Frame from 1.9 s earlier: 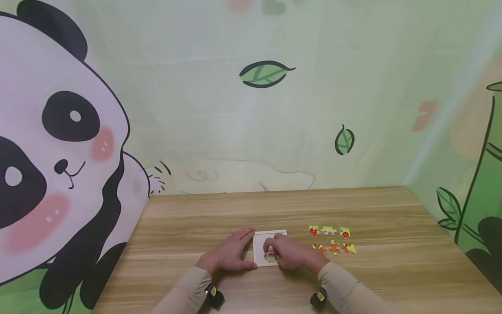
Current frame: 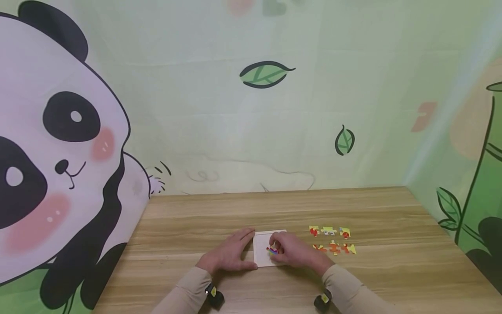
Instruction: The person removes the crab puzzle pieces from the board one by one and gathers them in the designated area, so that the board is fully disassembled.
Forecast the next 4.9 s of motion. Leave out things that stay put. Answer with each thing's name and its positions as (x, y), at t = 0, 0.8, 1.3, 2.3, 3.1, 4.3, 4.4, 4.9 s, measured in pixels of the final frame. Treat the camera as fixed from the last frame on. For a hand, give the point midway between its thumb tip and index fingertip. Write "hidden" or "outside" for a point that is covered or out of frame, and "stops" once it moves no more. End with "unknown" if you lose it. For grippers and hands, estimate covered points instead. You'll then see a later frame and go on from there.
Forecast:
puzzle piece with purple stripe: (273, 251) (281, 246) (288, 244) (309, 247) (326, 253) (336, 263) (338, 264) (342, 266)
right hand: (266, 244) (273, 242) (280, 240) (300, 242) (314, 248) (325, 255) (325, 256) (329, 260)

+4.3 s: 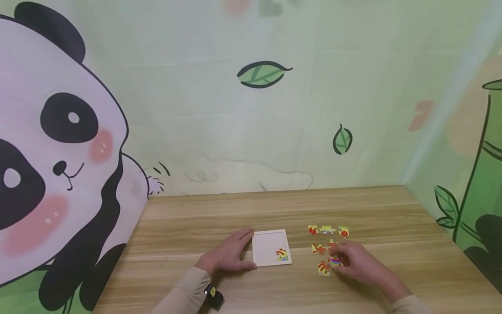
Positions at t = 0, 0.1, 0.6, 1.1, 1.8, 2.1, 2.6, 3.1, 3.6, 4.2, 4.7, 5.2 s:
puzzle piece with purple stripe: (335, 262) (336, 262) (340, 265) (340, 266) (339, 270) stops
right hand: (323, 254) (324, 255) (327, 259) (328, 260) (330, 261) (331, 261) (329, 257) (323, 249) (313, 246) (300, 243) (293, 242) (287, 243)

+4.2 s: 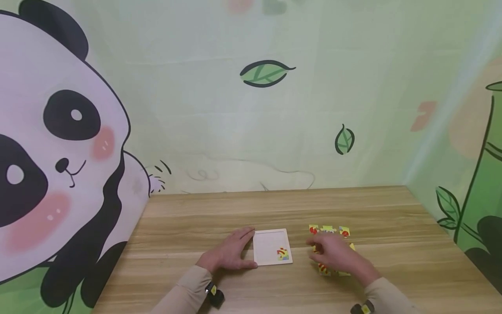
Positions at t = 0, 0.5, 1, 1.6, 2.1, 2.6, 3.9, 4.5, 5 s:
yellow and red corner puzzle piece: (283, 254) (283, 254) (283, 254) (283, 254) (283, 253) (283, 253) (297, 249) (310, 249) (325, 251)
right hand: (301, 243) (294, 241) (288, 242) (279, 245) (277, 246) (277, 248) (286, 241) (300, 241) (311, 242)

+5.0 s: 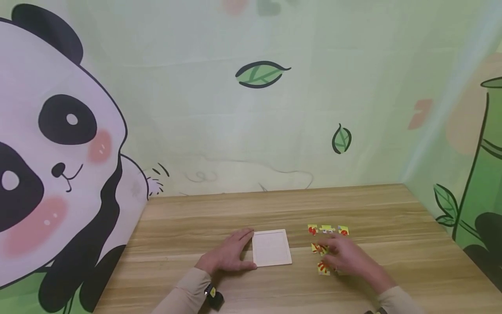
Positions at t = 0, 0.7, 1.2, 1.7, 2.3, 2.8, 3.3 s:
yellow and red corner puzzle piece: (323, 250) (338, 253) (345, 257) (353, 262) (357, 267) stops
right hand: (310, 242) (323, 246) (330, 249) (339, 254) (343, 258) (344, 258) unknown

